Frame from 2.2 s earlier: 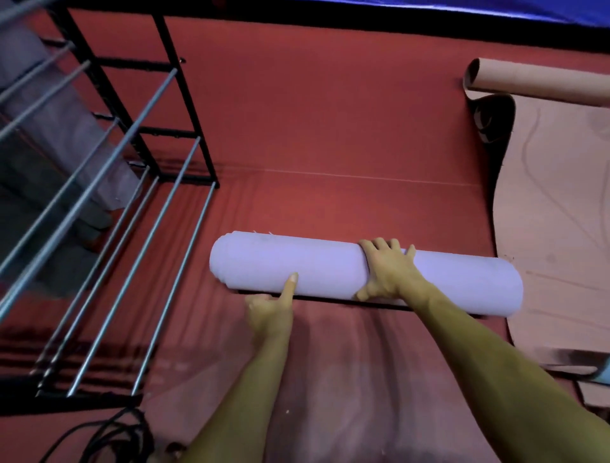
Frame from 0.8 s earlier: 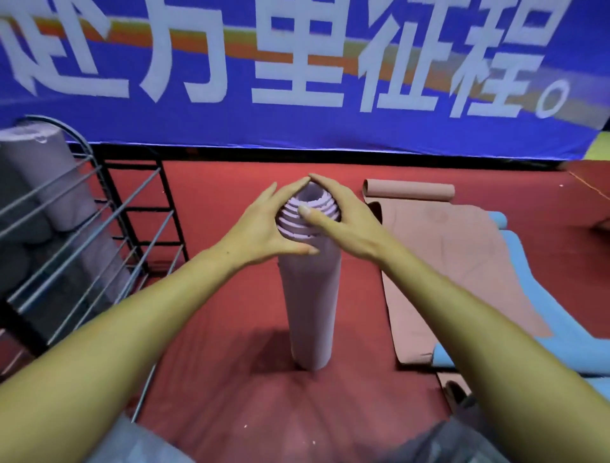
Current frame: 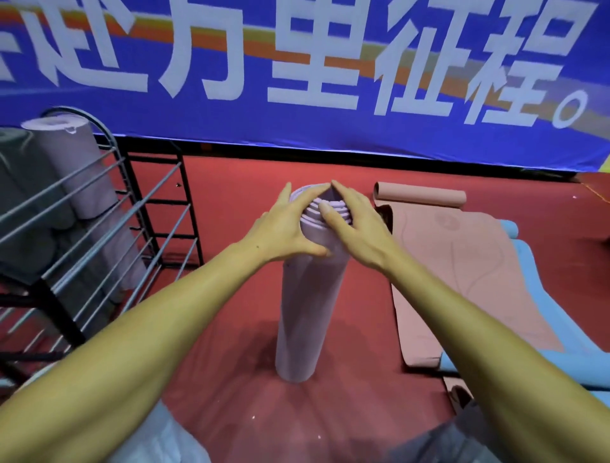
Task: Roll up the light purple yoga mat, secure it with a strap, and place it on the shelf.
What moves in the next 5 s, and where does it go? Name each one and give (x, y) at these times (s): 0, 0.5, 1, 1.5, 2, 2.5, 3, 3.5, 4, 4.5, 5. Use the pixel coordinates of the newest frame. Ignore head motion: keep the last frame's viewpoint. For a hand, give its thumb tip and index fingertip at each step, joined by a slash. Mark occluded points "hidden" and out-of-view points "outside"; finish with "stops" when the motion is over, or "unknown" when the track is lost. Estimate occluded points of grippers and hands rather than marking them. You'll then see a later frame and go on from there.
light purple yoga mat: (311, 291) (302, 286) (306, 239) (258, 285) (245, 296) (251, 296) (252, 297) (261, 293) (276, 290) (308, 276) (306, 266)
black elastic strap: hidden hidden hidden hidden hidden hidden outside (127, 442) (273, 273) (340, 224) (318, 201)
left hand: (332, 253)/(331, 181) (315, 256)/(316, 190) (309, 244)/(309, 186) (249, 274)/(254, 247) (190, 346)/(180, 341) (168, 439)/(146, 454) (148, 453)/outside (143, 402)/(141, 403) (268, 282)/(267, 282) (336, 228)/(324, 226) (306, 255)/(299, 207)
right hand: (324, 206)/(336, 181) (312, 206)/(311, 191) (318, 229)/(330, 192) (251, 279)/(271, 254) (202, 343)/(221, 303) (213, 363)/(223, 327) (218, 366)/(223, 331) (245, 345)/(244, 309) (276, 313)/(278, 267) (335, 246)/(337, 233) (323, 206)/(338, 221)

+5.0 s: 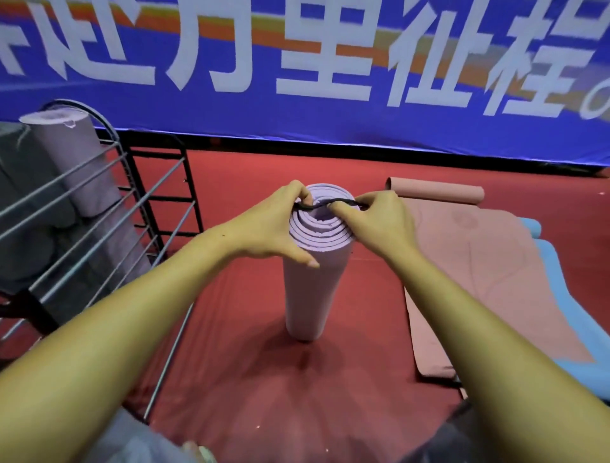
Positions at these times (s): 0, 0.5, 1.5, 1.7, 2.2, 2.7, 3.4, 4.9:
light purple yoga mat: (315, 269) (314, 277) (307, 261) (307, 261) (307, 261) (287, 255) (309, 145) outside
black elastic strap: (329, 201) (326, 208) (319, 231) (307, 250) (302, 265) (286, 275) (306, 148) hidden
left hand: (314, 262)/(307, 208) (311, 260)/(295, 212) (293, 238)/(283, 246) (282, 254)/(276, 262) (286, 276)/(273, 262) (291, 294)/(264, 262) (293, 221)/(264, 179) outside
right hand: (334, 207)/(351, 223) (360, 203)/(363, 235) (355, 230)/(341, 227) (339, 249)/(329, 250) (322, 267)/(328, 247) (295, 308)/(313, 274) (282, 260)/(327, 220) outside

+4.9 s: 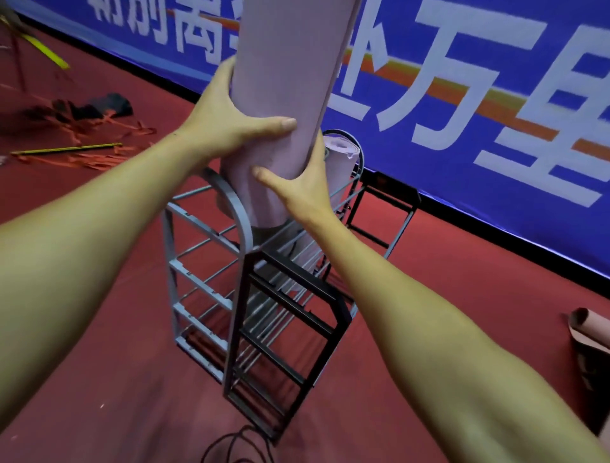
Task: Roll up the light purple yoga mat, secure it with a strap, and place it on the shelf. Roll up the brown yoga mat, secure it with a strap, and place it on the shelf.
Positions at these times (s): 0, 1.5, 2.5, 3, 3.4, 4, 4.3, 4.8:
light purple yoga mat: (291, 67) (249, 208) (317, 242) hidden hidden hidden hidden hidden
brown yoga mat: (593, 353) (593, 353) (593, 353) (593, 353) (593, 353) outside outside outside
left hand: (295, 123)/(255, 61) (257, 165)/(239, 123) (544, 276)/(524, 271) outside outside outside outside (486, 443)/(466, 418)
right hand: (250, 168)/(308, 122) (260, 194)/(282, 164) (550, 286)/(546, 269) outside outside outside outside outside

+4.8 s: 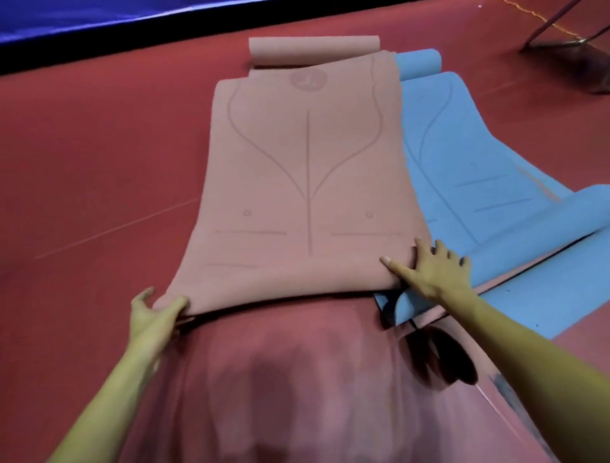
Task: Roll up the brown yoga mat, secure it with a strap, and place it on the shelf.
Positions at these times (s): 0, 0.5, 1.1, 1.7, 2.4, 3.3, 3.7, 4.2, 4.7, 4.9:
brown yoga mat: (308, 167) (303, 164) (243, 210) (240, 193) (200, 224) (188, 253) (193, 242) (172, 261) (144, 312) (155, 325)
left hand: (183, 299)/(159, 293) (192, 250)/(187, 254) (105, 427)/(103, 448) (153, 279)/(121, 278) (82, 304)/(76, 317) (60, 261)/(58, 276) (65, 225)/(64, 225) (77, 283)/(64, 270) (162, 383)/(165, 379) outside
right hand: (384, 258)/(417, 244) (375, 255)/(411, 280) (323, 304)/(355, 263) (331, 257)/(358, 226) (276, 199)/(319, 192) (262, 233)/(286, 199) (168, 250)/(169, 208) (182, 281)/(202, 254) (197, 428)/(224, 378) outside

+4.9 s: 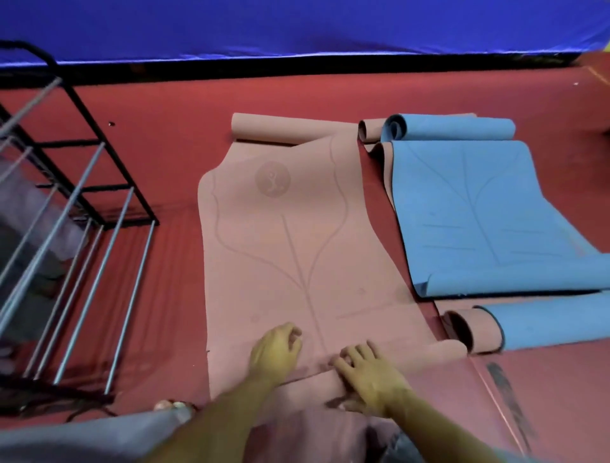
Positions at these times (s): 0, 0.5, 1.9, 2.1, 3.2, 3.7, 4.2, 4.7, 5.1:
brown yoga mat: (291, 248) (290, 263) (285, 265) (285, 267) (285, 269) (284, 267) stops
left hand: (300, 339)/(299, 336) (282, 429)/(279, 397) (253, 423)/(252, 412) (251, 419)/(251, 410) (257, 460)/(256, 418) (254, 428)/(241, 412) (255, 421)/(238, 408) (250, 413)/(244, 395) (251, 407)/(246, 388)
right hand: (340, 412)/(341, 372) (306, 433)/(314, 386) (349, 427)/(360, 413) (349, 422)/(362, 417) (347, 419)/(353, 406) (348, 434)/(351, 398) (345, 406)/(345, 391) (341, 423)/(345, 388) (341, 400)/(338, 380)

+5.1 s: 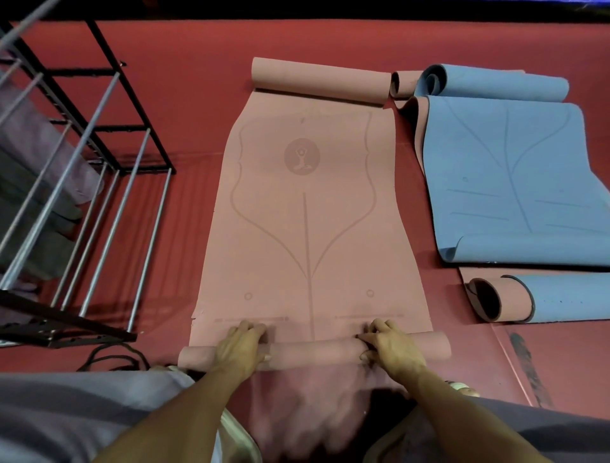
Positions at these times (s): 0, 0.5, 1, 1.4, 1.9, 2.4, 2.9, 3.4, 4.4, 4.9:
left hand: (270, 355)/(265, 337) (274, 353)/(267, 332) (272, 336)/(268, 321) (272, 355)/(266, 331) (274, 333)/(265, 325) (282, 342)/(278, 324) (285, 337)/(285, 320) (285, 334)/(286, 311) (286, 324)/(273, 316) (286, 310)/(274, 292)
right hand: (360, 355)/(357, 336) (366, 338)/(362, 329) (361, 348)/(360, 329) (370, 342)/(364, 324) (378, 348)/(370, 330) (383, 338)/(376, 320) (373, 330)/(371, 313) (364, 332)/(369, 321) (361, 310)/(367, 297) (352, 314)/(369, 294)

